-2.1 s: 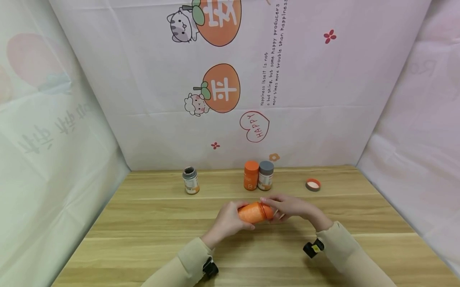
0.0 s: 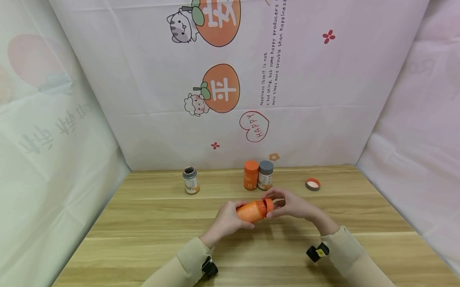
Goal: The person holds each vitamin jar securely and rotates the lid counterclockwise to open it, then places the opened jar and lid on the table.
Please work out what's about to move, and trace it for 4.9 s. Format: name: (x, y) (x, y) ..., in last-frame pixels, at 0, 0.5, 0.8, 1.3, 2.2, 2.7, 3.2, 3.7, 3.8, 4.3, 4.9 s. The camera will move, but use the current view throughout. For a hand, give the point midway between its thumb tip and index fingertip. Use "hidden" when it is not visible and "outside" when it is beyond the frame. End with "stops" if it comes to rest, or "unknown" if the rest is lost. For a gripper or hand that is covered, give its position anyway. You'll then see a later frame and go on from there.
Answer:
orange vitamin jar: (252, 211) (251, 211) (249, 208) (243, 205) (235, 203) (226, 199) (218, 197) (211, 195) (209, 195) (203, 195) (197, 194)
orange lid with white liner: (269, 206) (270, 204) (271, 203) (273, 201) (281, 199) (289, 198) (294, 198) (301, 199) (303, 198) (309, 198) (314, 196)
left hand: (257, 216) (257, 214) (256, 212) (250, 209) (242, 205) (234, 199) (226, 197) (219, 196) (217, 195) (211, 194) (205, 194)
right hand: (269, 207) (272, 205) (273, 202) (273, 201) (282, 198) (289, 198) (295, 197) (301, 197) (303, 197) (310, 197) (316, 196)

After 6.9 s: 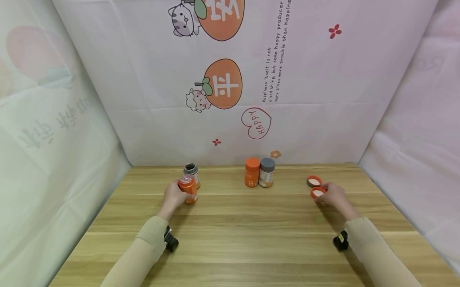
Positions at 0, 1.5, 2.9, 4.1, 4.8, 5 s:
left hand: (194, 189) (191, 191) (199, 204) (224, 197) (235, 190) (238, 189)
right hand: (323, 195) (327, 195) (323, 206) (302, 202) (294, 198) (293, 197)

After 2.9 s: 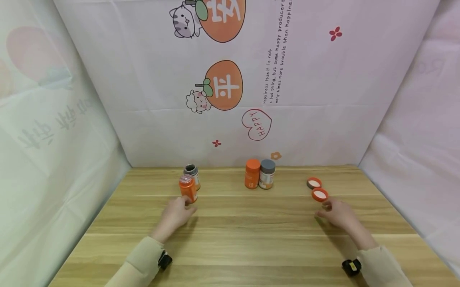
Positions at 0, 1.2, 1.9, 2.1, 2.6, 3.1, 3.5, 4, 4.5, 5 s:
left hand: (199, 205) (224, 199) (235, 192) (238, 190) (241, 186) (243, 183) (246, 182) (249, 180) (253, 177) (258, 177)
right hand: (324, 208) (302, 204) (295, 200) (293, 199) (287, 197) (283, 196) (280, 196) (276, 196) stops

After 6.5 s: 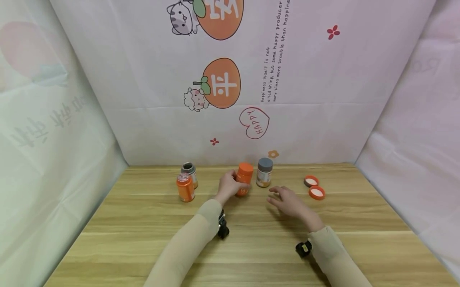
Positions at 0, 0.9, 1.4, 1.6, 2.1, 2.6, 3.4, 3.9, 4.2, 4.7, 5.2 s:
orange vitamin jar with white lettering: (244, 179) (245, 186) (247, 189) (248, 191) (250, 196) (251, 200) (251, 206) (251, 209) stops
left hand: (249, 182) (249, 189) (251, 192) (252, 194) (255, 199) (256, 204) (256, 210) (255, 214) stops
right hand: (273, 194) (271, 193) (270, 192) (268, 192) (266, 187) (264, 188) (259, 194) (259, 200) stops

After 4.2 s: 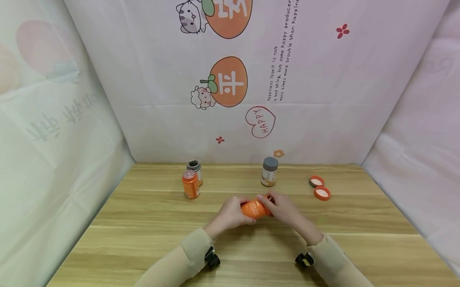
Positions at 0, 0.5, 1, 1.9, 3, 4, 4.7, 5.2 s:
right hand: (263, 200) (265, 200) (266, 200) (265, 202) (266, 198) (267, 199) (270, 203) (271, 206)

